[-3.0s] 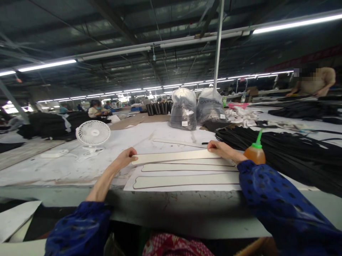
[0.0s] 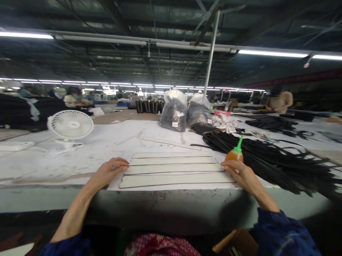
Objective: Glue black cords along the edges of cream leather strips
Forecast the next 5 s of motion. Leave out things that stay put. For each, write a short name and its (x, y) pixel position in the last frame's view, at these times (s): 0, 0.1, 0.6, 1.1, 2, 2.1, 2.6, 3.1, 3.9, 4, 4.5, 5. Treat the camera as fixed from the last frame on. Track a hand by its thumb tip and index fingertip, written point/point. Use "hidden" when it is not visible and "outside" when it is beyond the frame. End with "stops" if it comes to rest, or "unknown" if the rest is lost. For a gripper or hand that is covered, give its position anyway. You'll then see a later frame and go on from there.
glue bottle with green nozzle: (235, 157) (235, 157) (235, 157) (235, 157) (210, 175) (203, 172) (196, 160) (152, 161) (142, 164) (141, 164) (142, 165) (152, 166)
right hand: (225, 167)/(221, 166) (221, 168)/(218, 166) (235, 162)/(237, 158) (228, 159)/(235, 156) (209, 182)/(213, 160) (209, 179)/(210, 158) (205, 155)/(197, 150) (157, 157)/(162, 148) (143, 163)/(153, 149) (142, 163)/(152, 150) (144, 165)/(154, 151) (153, 165)/(162, 152)

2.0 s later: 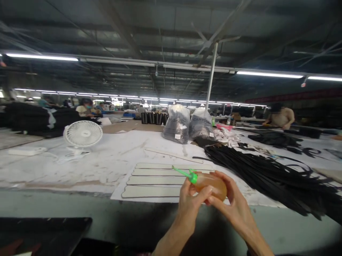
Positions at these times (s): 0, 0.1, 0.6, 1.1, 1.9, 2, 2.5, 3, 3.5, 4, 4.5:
glue bottle with green nozzle: (208, 186) (201, 183) (194, 173) (154, 171) (144, 174) (144, 174) (145, 175) (154, 176) (161, 174) (164, 175) (182, 176)
left hand: (212, 187)/(204, 175) (207, 183)/(199, 171) (133, 182)/(134, 183) (127, 185)/(130, 186) stops
right hand: (209, 195)/(214, 173) (209, 191)/(211, 170) (206, 168)/(199, 163) (161, 168)/(165, 159) (147, 173)/(156, 160) (146, 173)/(156, 160) (148, 174)/(157, 162) (156, 175)/(165, 162) (162, 174)/(170, 162) (164, 176)/(172, 163) (180, 177)/(186, 165)

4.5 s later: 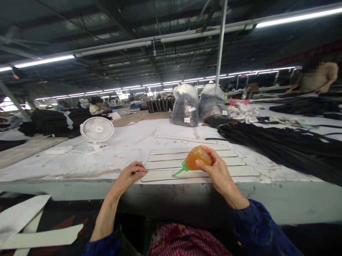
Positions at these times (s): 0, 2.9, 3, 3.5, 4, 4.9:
glue bottle with green nozzle: (197, 159) (262, 157) (244, 153) (171, 149) (164, 152) (183, 149)
left hand: (146, 172)/(148, 172) (144, 171)/(143, 172) (143, 171)/(142, 171) (147, 161)/(147, 159) (147, 163)/(148, 160) (146, 164)/(147, 160)
right hand: (195, 160)/(200, 147) (269, 154)/(266, 150) (249, 149)/(244, 146) (167, 145)/(177, 140) (159, 151)/(170, 144) (179, 149)/(187, 141)

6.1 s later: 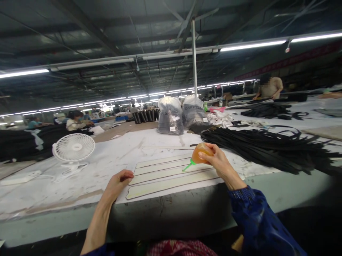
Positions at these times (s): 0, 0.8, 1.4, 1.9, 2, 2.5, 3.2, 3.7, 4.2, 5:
glue bottle with green nozzle: (201, 154) (228, 151) (246, 150) (197, 144) (188, 143) (150, 152) (148, 149) (150, 151) (160, 150) (177, 147)
left hand: (134, 178)/(133, 175) (134, 179)/(133, 176) (134, 178)/(132, 177) (130, 175)/(130, 173) (128, 175)/(129, 171) (132, 172)/(136, 165) stops
right hand: (198, 152)/(203, 145) (227, 149)/(231, 143) (244, 148)/(250, 142) unknown

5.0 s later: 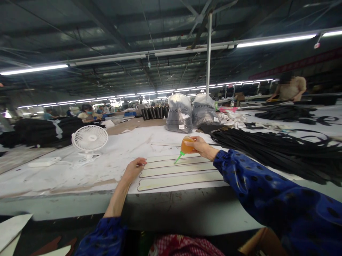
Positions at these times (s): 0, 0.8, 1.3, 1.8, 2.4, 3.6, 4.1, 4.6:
glue bottle with green nozzle: (188, 145) (208, 145) (226, 144) (241, 144) (233, 142) (162, 144) (173, 143) (184, 142)
right hand: (184, 142)/(189, 139) (206, 141)/(209, 138) (223, 141)/(227, 137) (238, 140)/(241, 138) (230, 138)/(233, 137) (159, 141)/(165, 138) (169, 140)/(175, 138) (179, 139)/(183, 138)

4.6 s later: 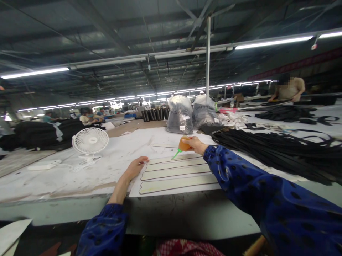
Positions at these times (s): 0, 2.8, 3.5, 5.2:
glue bottle with green nozzle: (185, 144) (235, 140) (258, 143) (247, 151)
right hand: (180, 140)/(184, 139) (238, 131)/(233, 136) (262, 142)/(254, 141) (339, 143)/(331, 137)

